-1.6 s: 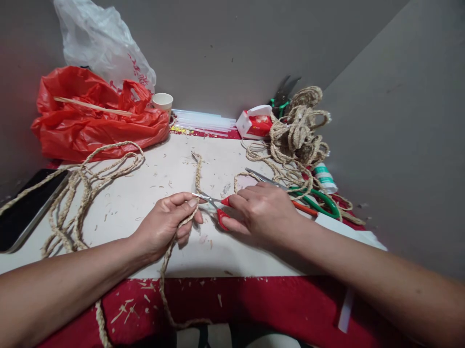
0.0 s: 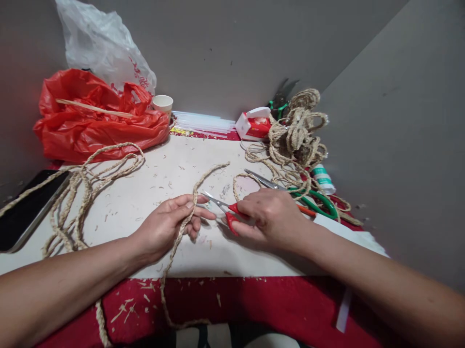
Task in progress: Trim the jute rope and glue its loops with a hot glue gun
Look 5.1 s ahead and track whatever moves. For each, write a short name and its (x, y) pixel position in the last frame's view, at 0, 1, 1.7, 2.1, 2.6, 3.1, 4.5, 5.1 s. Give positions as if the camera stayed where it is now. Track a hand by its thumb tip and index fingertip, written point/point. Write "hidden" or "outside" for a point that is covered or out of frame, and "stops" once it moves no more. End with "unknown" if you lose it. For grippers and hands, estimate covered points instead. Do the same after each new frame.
small red-handled scissors: (227, 209) (241, 145) (223, 126) (229, 109) (239, 107) (217, 135) (227, 119) (272, 189)
long braided jute rope: (183, 226) (190, 212) (199, 216) (198, 216) (200, 217) (201, 222) (203, 225) (188, 229)
left hand: (200, 203)/(207, 203) (206, 208)/(209, 206) (208, 213)/(215, 217) (207, 212)/(211, 226) (207, 218)/(209, 227) (212, 217)/(209, 224) (210, 214)/(219, 214) (203, 207)/(203, 198)
right hand: (231, 217)/(246, 222) (232, 142)/(220, 159) (218, 109)/(203, 138) (229, 94)/(213, 129) (232, 96)/(219, 129) (208, 124)/(200, 156) (220, 112)/(205, 151) (267, 187)/(262, 216)

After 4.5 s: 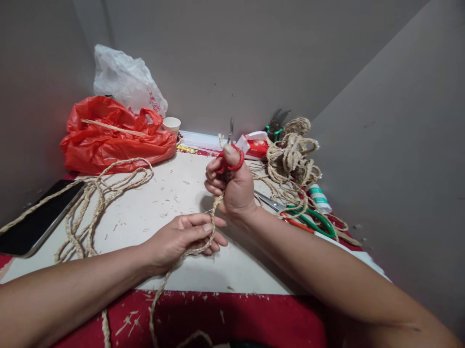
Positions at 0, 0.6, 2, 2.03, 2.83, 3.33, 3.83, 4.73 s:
small red-handled scissors: (232, 146) (271, 207) (235, 247) (235, 247) (341, 301) (294, 271) (230, 180) (214, 186)
long braided jute rope: (210, 237) (194, 241) (193, 249) (193, 249) (195, 252) (195, 248) (194, 229) (194, 237)
left hand: (216, 227)/(224, 228) (209, 220)/(208, 212) (214, 231)/(214, 221) (214, 231)/(214, 221) (216, 233)/(212, 227) (215, 229)/(215, 224) (213, 225)/(212, 217) (210, 220)/(208, 221)
right hand: (227, 140)/(212, 170) (267, 205)/(263, 231) (237, 248)/(252, 288) (237, 249)/(253, 289) (328, 299)/(346, 328) (267, 281)/(275, 292) (223, 181)/(217, 194) (208, 191)/(210, 206)

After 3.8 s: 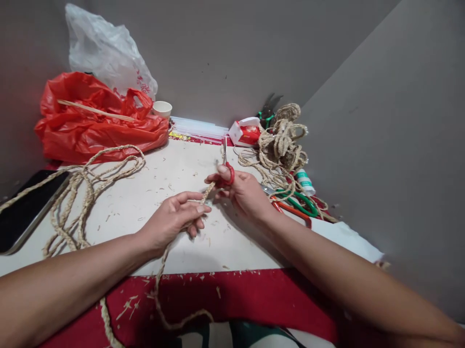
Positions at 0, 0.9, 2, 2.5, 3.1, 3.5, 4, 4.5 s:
small red-handled scissors: (226, 165) (209, 172) (221, 214) (229, 176) (235, 148) (237, 146) (237, 143) (215, 143)
long braided jute rope: (190, 216) (191, 223) (187, 225) (190, 224) (204, 225) (207, 217) (205, 214) (207, 226)
left hand: (210, 210)/(208, 204) (207, 206)/(205, 207) (205, 207)/(204, 213) (203, 209)/(209, 203) (208, 223)/(219, 217) (214, 215)/(214, 225) (218, 218)/(215, 215) (217, 217)/(217, 228)
right hand: (219, 167)/(213, 181) (204, 177)/(205, 193) (224, 219)/(236, 218) (220, 186)/(228, 201) (226, 147)/(216, 160) (227, 146)/(221, 165) (226, 140)/(219, 161) (209, 134)/(201, 159)

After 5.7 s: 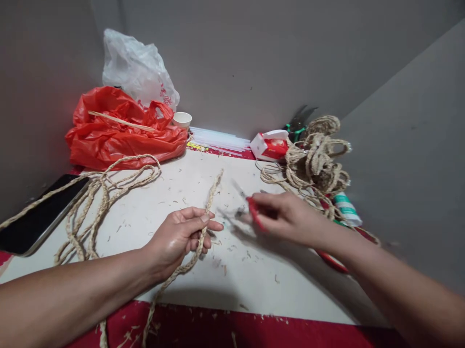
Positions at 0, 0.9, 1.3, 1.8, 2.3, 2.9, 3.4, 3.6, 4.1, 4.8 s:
small red-handled scissors: (251, 203) (243, 228) (246, 232) (247, 235) (250, 237) (256, 237) (255, 227) (252, 230) (250, 230) (246, 234)
long braided jute rope: (201, 243) (204, 250) (206, 249) (207, 251) (207, 254) (208, 252) (195, 246) (194, 250) stops
left hand: (212, 217)/(212, 220) (222, 231)/(224, 234) (222, 233)/(223, 235) (222, 234)/(218, 230) (224, 238)/(219, 235) (223, 239)/(218, 235) (217, 234)/(225, 227) (221, 225)/(226, 229) (220, 225)/(225, 227) (221, 226)/(227, 234)
right hand: (251, 212)/(261, 217) (249, 237)/(263, 231) (251, 241)/(271, 243) (252, 242)/(272, 245) (252, 246)/(274, 249) (261, 245)/(283, 249) (261, 238)/(280, 240) (257, 240)/(276, 242) (257, 242)/(279, 245) (254, 247)/(277, 248)

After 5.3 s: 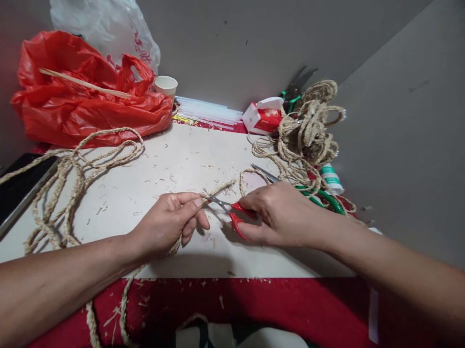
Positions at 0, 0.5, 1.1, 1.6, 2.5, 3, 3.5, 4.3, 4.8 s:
small red-handled scissors: (230, 210) (226, 209) (232, 172) (203, 100) (229, 92) (241, 63) (208, 157) (206, 161) (219, 150)
long braided jute rope: (182, 229) (182, 230) (171, 222) (176, 220) (182, 214) (178, 215) (171, 218) (172, 211) (172, 207)
left hand: (208, 200)/(210, 221) (205, 198)/(205, 222) (186, 183)/(191, 187) (194, 182)/(195, 195) (198, 188)/(199, 200) (198, 190)/(197, 188) (193, 184)/(191, 187) (189, 186)/(193, 186) (189, 185)/(191, 186)
right hand: (235, 221)/(258, 224) (233, 220)/(260, 227) (220, 186)/(247, 199) (201, 76)/(203, 121) (221, 75)/(212, 119) (225, 53)/(210, 95) (190, 164)/(204, 188) (192, 170)/(189, 177) (202, 160)/(202, 170)

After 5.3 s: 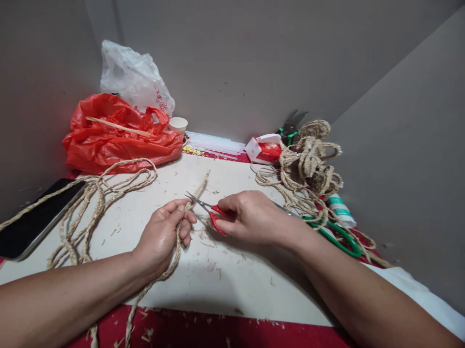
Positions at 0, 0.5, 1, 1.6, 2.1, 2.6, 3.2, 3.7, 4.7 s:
small red-handled scissors: (210, 211) (213, 217) (216, 213) (221, 210) (216, 215) (223, 200) (226, 191) (232, 176) (228, 187)
long braided jute rope: (179, 230) (179, 231) (180, 234) (180, 230) (182, 235) (187, 235) (187, 235) (207, 232) (194, 237)
left hand: (192, 208)/(191, 206) (192, 208)/(190, 208) (194, 208)/(193, 208) (193, 208)/(192, 207) (197, 212)/(190, 209) (200, 218)/(191, 213) (202, 215)/(198, 219) (214, 226)/(218, 246) (206, 218)/(204, 212)
right hand: (219, 220)/(233, 225) (220, 222)/(234, 230) (220, 223)/(235, 222) (228, 215)/(244, 225) (225, 222)/(236, 223) (227, 209)/(241, 217) (220, 203)/(241, 213) (217, 187)/(225, 195) (221, 199)/(239, 209)

